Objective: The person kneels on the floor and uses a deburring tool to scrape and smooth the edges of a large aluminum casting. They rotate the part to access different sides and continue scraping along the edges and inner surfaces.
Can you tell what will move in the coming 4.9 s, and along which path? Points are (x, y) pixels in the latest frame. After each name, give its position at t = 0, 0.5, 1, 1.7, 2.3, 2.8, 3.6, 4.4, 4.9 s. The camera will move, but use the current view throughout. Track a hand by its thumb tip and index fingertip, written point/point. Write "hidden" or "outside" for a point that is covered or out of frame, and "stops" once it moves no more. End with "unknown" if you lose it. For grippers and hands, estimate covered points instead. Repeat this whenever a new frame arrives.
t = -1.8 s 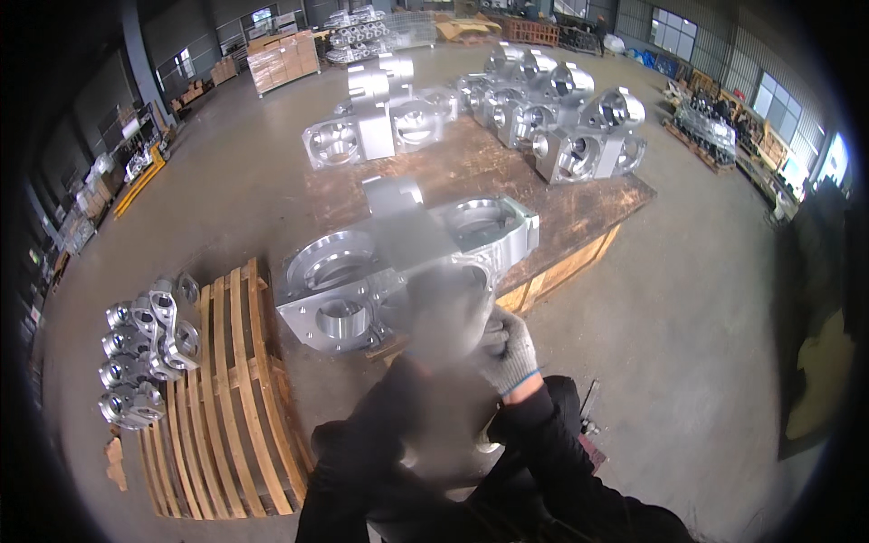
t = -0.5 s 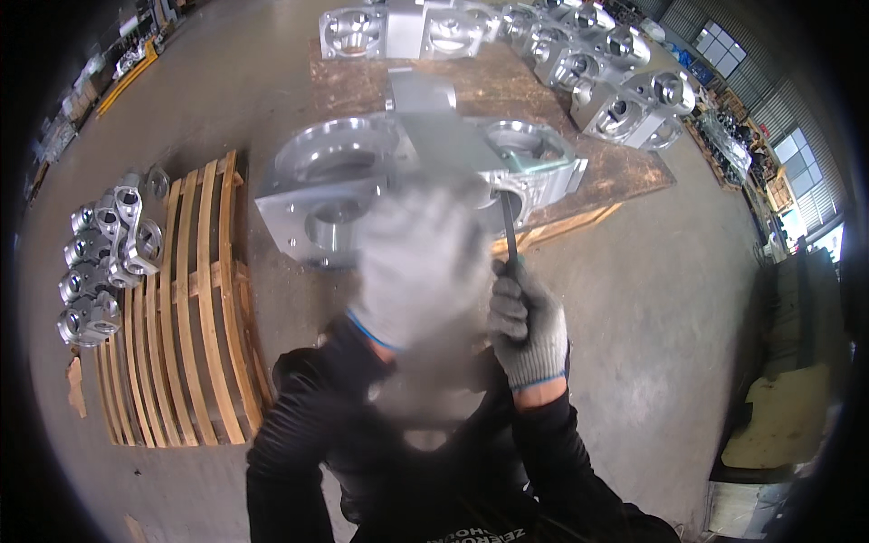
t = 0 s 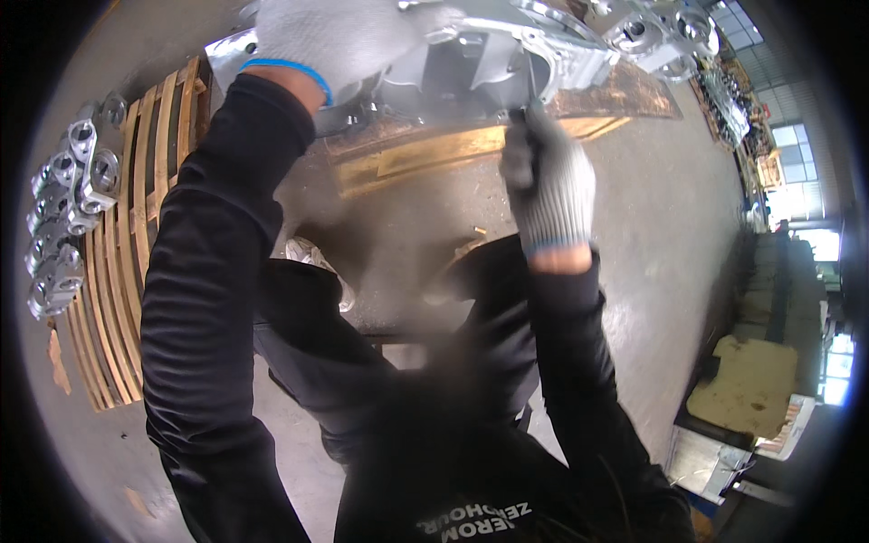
deburring tool with dark green handle: (531, 98) (527, 87) (531, 111) (520, 131) (529, 140) (481, 134) hidden (398, 112) (401, 112)
left hand: (454, 14)/(392, 12) (461, 12)/(381, 11) (462, 17)/(379, 20) (431, 23)/(373, 15) (417, 34)/(358, 30) (402, 34)/(363, 13) (349, 0)/(325, 13) (345, 9)/outside (350, 12)/(319, 20)
right hand: (514, 120)/(507, 126) (526, 101)/(507, 121) (522, 120)/(509, 139) (508, 142)/(501, 128) (532, 143)/(522, 135) (476, 161)/(469, 150) (405, 223)/(404, 174) (386, 107)/(359, 83) (401, 142)/(382, 110)

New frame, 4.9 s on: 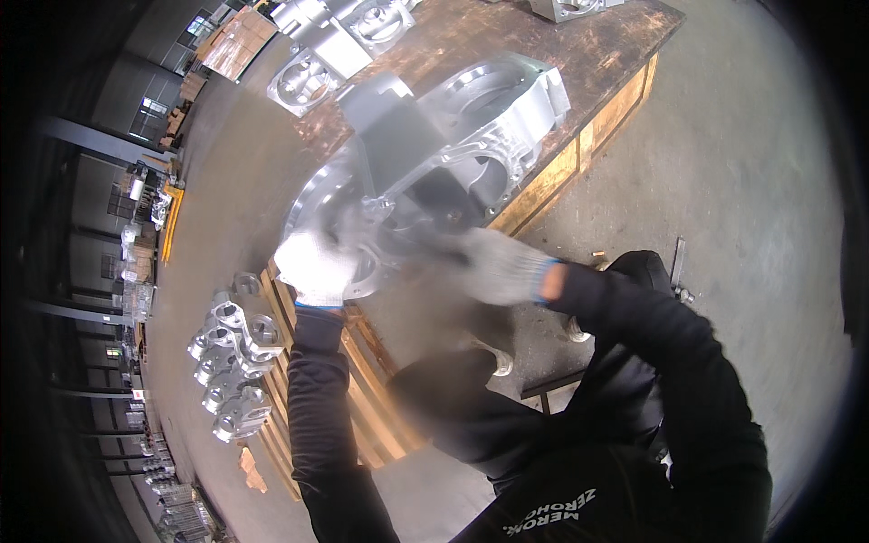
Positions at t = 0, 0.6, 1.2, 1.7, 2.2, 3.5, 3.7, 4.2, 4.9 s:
deburring tool with dark green handle: (432, 242) hidden hidden (441, 256) (435, 245) hidden hidden (408, 244) (395, 254)
left hand: (348, 204)/(337, 216) (354, 201)/(337, 208) (356, 199)/(340, 205) (352, 204)/(335, 208) (356, 199)/(342, 196) (335, 209)/(326, 221) (326, 207)/(319, 220) (310, 208)/(306, 227) (318, 204)/(311, 217)
right hand: (441, 267)/(421, 245) (448, 281)/(428, 253) (454, 278)/(437, 253) (466, 287)/(450, 266) (471, 262)/(439, 238) (416, 253)/(398, 227) (406, 253)/(390, 247) (417, 255)/(400, 243) (416, 283)/(396, 278)

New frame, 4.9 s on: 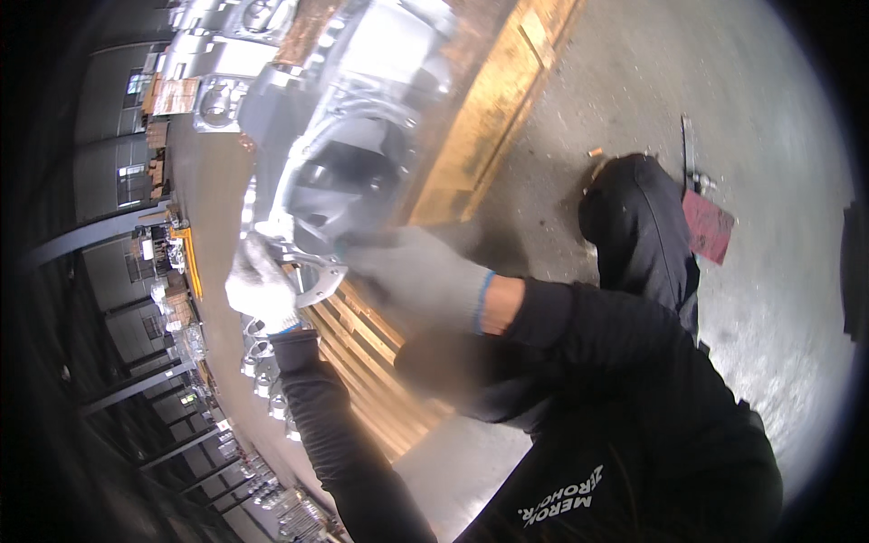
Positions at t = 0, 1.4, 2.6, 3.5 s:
deburring tool with dark green handle: (333, 250) hidden (377, 237) (376, 245)
left hand: (249, 233)/(257, 240) (248, 230)/(259, 234) (378, 244)/(377, 222) (417, 234)/(421, 217)
right hand: (361, 273)/(346, 270) (347, 258)/(323, 245) (384, 251)/(378, 232) (406, 268)/(397, 239)

